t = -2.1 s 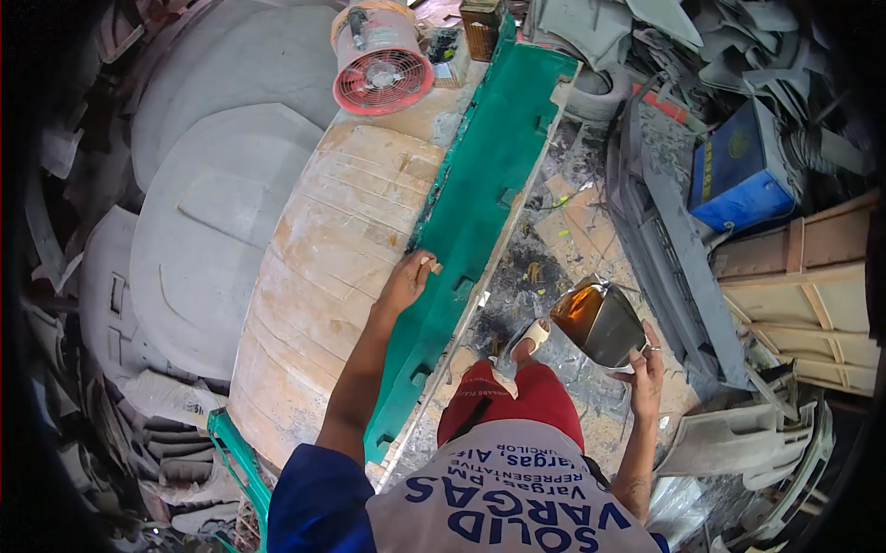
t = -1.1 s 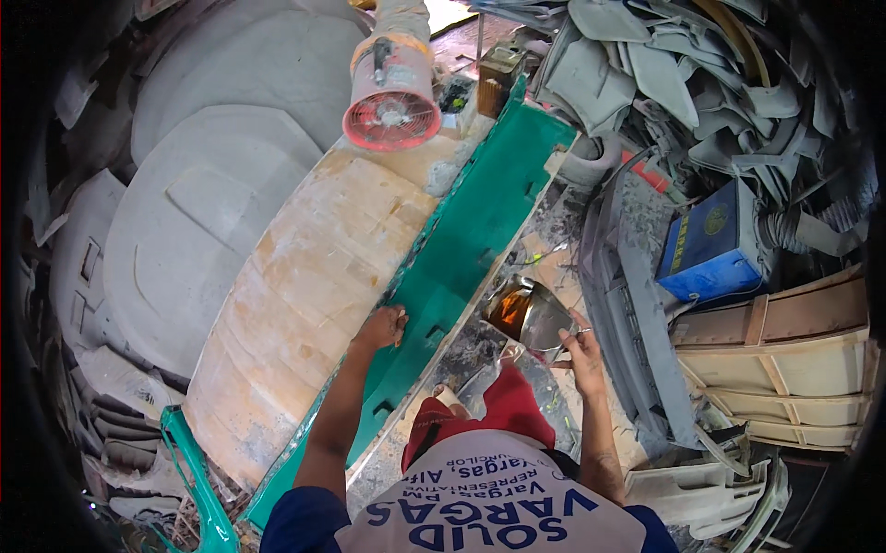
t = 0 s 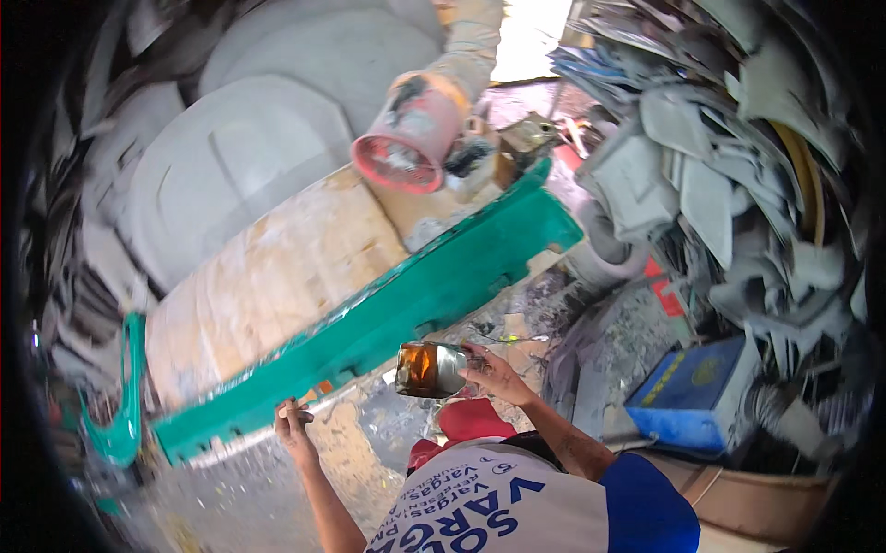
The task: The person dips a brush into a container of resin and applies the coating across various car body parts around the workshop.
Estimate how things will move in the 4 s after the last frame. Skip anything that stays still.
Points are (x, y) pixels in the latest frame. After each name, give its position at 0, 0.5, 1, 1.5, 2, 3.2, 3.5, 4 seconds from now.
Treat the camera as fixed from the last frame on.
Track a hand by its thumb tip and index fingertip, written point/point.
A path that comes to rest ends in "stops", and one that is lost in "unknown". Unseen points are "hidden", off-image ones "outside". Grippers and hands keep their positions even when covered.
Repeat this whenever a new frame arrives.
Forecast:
cut-open metal resin can: (433, 369) (407, 400) (479, 311) (533, 256) (527, 233) (621, 252) (618, 278) (602, 290)
small wooden-handled paintbrush: (309, 397) (325, 500) (443, 337) (509, 258) (483, 250) (521, 228) (494, 246) (449, 276)
left hand: (287, 406)/(292, 400) (313, 518)/(314, 510) (435, 353)/(433, 346) (514, 278)/(514, 258) (475, 252)/(476, 252) (508, 233)/(524, 227) (478, 250)/(494, 248) (430, 281)/(437, 280)
right hand: (462, 374)/(462, 347) (434, 392)/(426, 363) (511, 304)/(498, 282) (561, 255)/(551, 232) (553, 234)/(546, 213) (649, 263)/(650, 257) (644, 293)/(647, 288) (630, 309)/(633, 303)

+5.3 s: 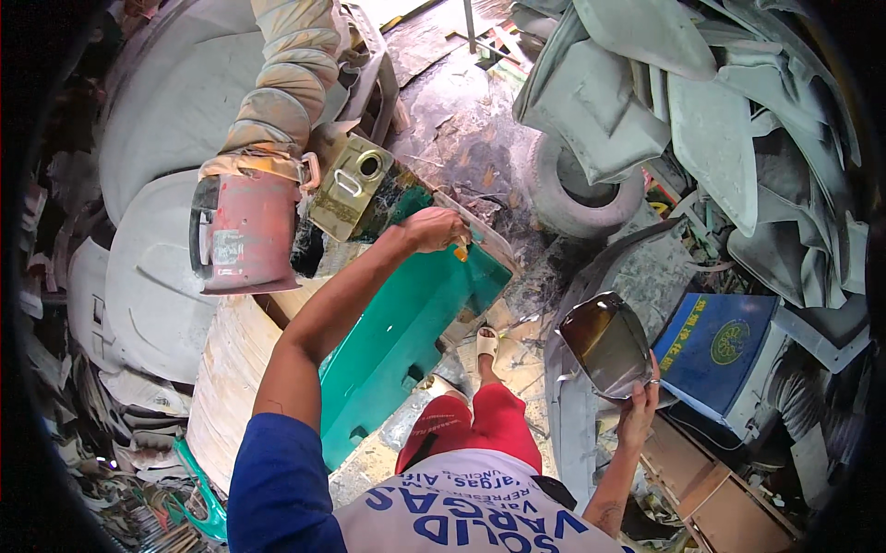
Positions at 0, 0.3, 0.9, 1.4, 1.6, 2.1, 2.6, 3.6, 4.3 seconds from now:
cut-open metal resin can: (606, 344) (602, 339) (590, 344) (568, 316) (561, 311) (527, 380) (496, 427) (377, 424) (348, 420)
small wooden-handled paintbrush: (460, 246) (466, 241) (457, 250) (418, 301) (399, 326) (357, 381) (331, 410) (316, 439) (320, 420)
left hand: (451, 246)/(463, 244) (447, 251)/(466, 243) (433, 268)/(458, 255) (397, 318)/(412, 309) (384, 343)/(395, 334) (346, 393)/(358, 388) (324, 419)/(331, 416) (307, 451)/(316, 441) (315, 425)/(317, 418)
right hand: (637, 383)/(652, 351) (636, 377)/(648, 347) (624, 382)/(634, 348) (603, 348)/(616, 316) (598, 343)/(612, 309) (557, 419)/(578, 381) (519, 469)/(548, 436) (403, 448)/(412, 415) (365, 436)/(370, 401)

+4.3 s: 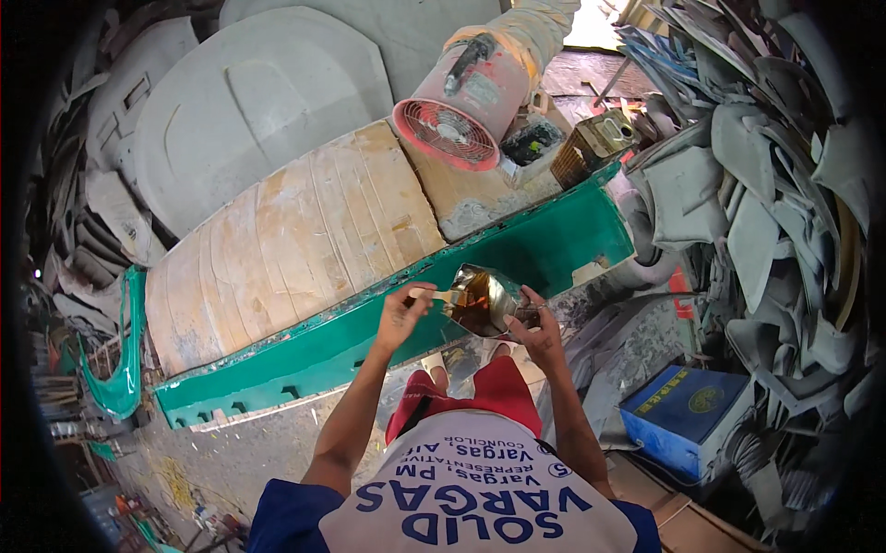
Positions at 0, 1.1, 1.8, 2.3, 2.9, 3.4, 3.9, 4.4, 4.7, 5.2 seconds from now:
cut-open metal resin can: (486, 301) (592, 249) (609, 242) (643, 244) (676, 254) (640, 229) (634, 231) (613, 223) (586, 229) (546, 231)
small wooden-handled paintbrush: (440, 294) (491, 276) (436, 298) (512, 259) (580, 234) (447, 296) (513, 259) (384, 331) (341, 351) (381, 329)
left hand: (431, 297)/(435, 291) (495, 282)/(494, 278) (443, 308)/(439, 298) (514, 266)/(514, 262) (585, 247)/(585, 240) (443, 302)/(446, 297) (516, 261)/(515, 257) (378, 337)/(378, 332) (353, 351)/(346, 345) (383, 332)/(383, 327)
right hand: (506, 321)/(522, 290) (631, 259)/(627, 235) (651, 253)/(645, 234) (674, 280)/(680, 255) (702, 286)/(703, 271) (674, 264)/(676, 245) (668, 262)/(668, 244) (659, 238)/(657, 222) (640, 242)/(636, 228) (600, 234)/(602, 221)

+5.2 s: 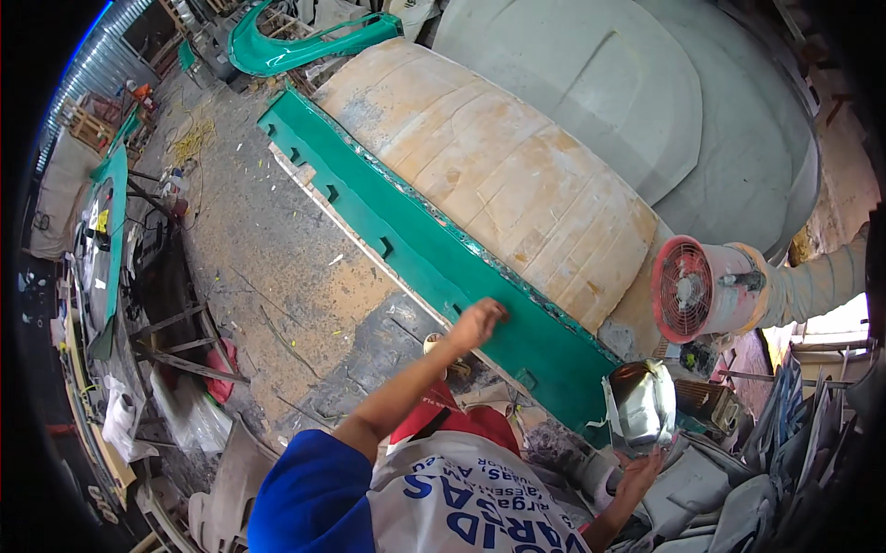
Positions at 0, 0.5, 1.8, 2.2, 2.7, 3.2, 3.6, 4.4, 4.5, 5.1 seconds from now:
cut-open metal resin can: (640, 406) (626, 391) (568, 328) (501, 271) (435, 229) (415, 185) (376, 156) (348, 145) (345, 141) (271, 137)
small wooden-handled paintbrush: (498, 312) (452, 282) (419, 244) (362, 196) (340, 173) (356, 184) (303, 136) (307, 119) (301, 137) (208, 212)
left hand: (496, 316)/(502, 314) (453, 309)/(463, 294) (416, 236)/(421, 238) (355, 189)/(359, 189) (342, 189)/(346, 181) (352, 176)/(358, 179) (300, 131)/(304, 133) (302, 134)/(310, 123) (300, 142)/(307, 130) (208, 209)/(211, 205)
right hand: (659, 449)/(664, 443) (646, 435)/(655, 424) (598, 365)/(615, 344) (527, 305)/(552, 290) (456, 249)/(483, 236) (430, 197)/(461, 184) (377, 159)/(411, 159) (345, 147)/(373, 143) (346, 142)/(373, 136) (282, 126)/(288, 117)

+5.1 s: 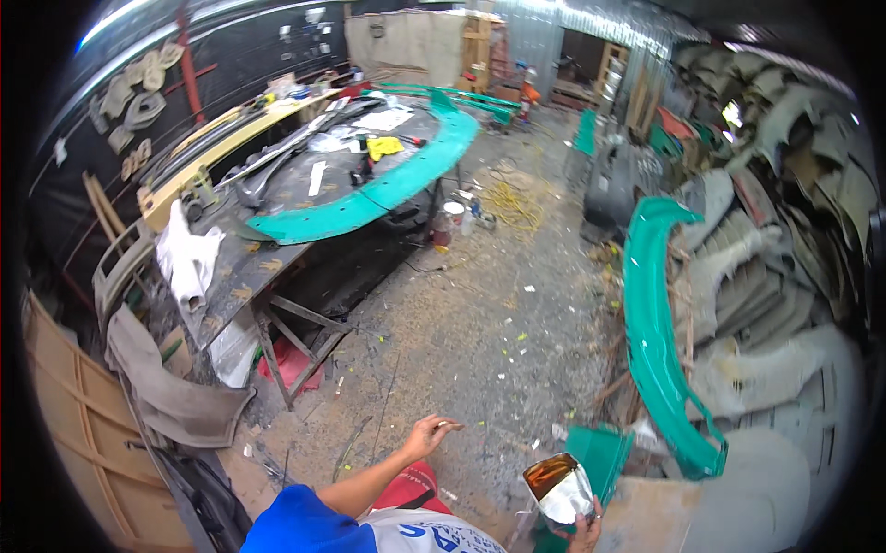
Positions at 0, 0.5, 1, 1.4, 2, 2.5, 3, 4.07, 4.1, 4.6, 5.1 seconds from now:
cut-open metal resin can: (561, 489) (522, 373) (525, 272) (532, 220) (546, 164) (551, 140) (536, 119) (499, 100) (497, 100) (477, 102) (467, 104)
small wooden-handled paintbrush: (446, 424) (410, 329) (445, 253) (473, 210) (528, 137) (541, 131) (531, 115) (486, 105) (484, 106) (453, 109) (449, 108)
left hand: (450, 426)/(456, 422) (410, 328)/(412, 327) (443, 252)/(443, 253) (470, 209)/(470, 210) (525, 137)/(526, 137) (540, 129)/(540, 130) (532, 115)/(532, 116) (481, 104)/(481, 106) (479, 104)/(480, 106) (448, 108)/(450, 110) (443, 107)/(446, 110)
right hand: (575, 513)/(589, 499) (535, 406)/(548, 386) (543, 279)/(550, 279) (548, 225)/(555, 224) (558, 166)/(564, 167) (561, 141)/(562, 140) (545, 118)/(544, 118) (507, 95)/(501, 98) (505, 95)/(499, 98) (486, 94)/(482, 98) (474, 95)/(470, 98)

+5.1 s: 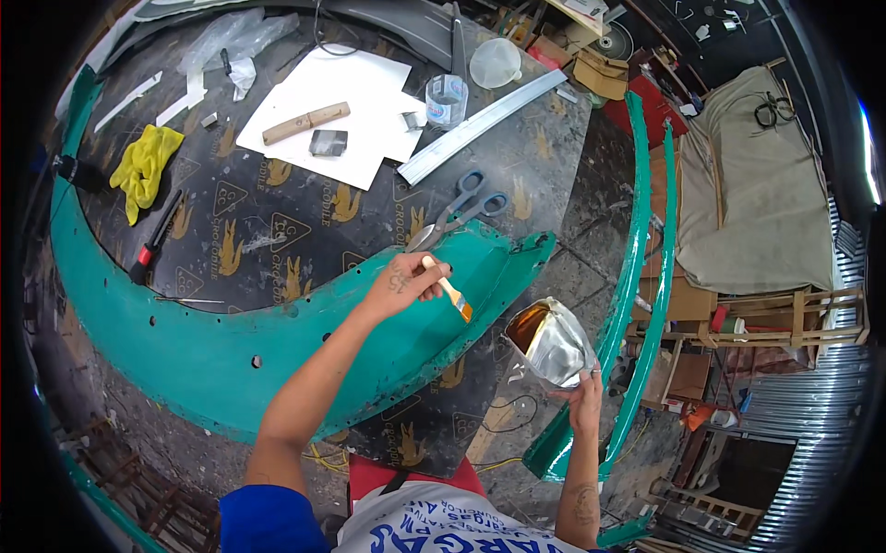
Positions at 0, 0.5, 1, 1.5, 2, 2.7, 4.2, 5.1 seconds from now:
cut-open metal resin can: (551, 344) (565, 322) (567, 321) (570, 321) (570, 325) (575, 330) (572, 335) (567, 356)
small wooden-handled paintbrush: (450, 290) (514, 253) (530, 227) (510, 213) (530, 226) (505, 230) (491, 260) (469, 278)
left hand: (445, 267)/(446, 277) (528, 232)/(514, 249) (538, 197)/(527, 220) (510, 180)/(504, 203) (542, 216)/(527, 227) (497, 226)/(500, 225) (481, 272)/(489, 259) (471, 274)/(470, 272)
right hand: (583, 371)/(586, 349) (597, 351)/(600, 330) (601, 348)/(599, 329) (604, 350)/(600, 332) (606, 353)/(601, 334) (609, 362)/(607, 341) (606, 365)/(605, 346) (600, 387)/(602, 363)

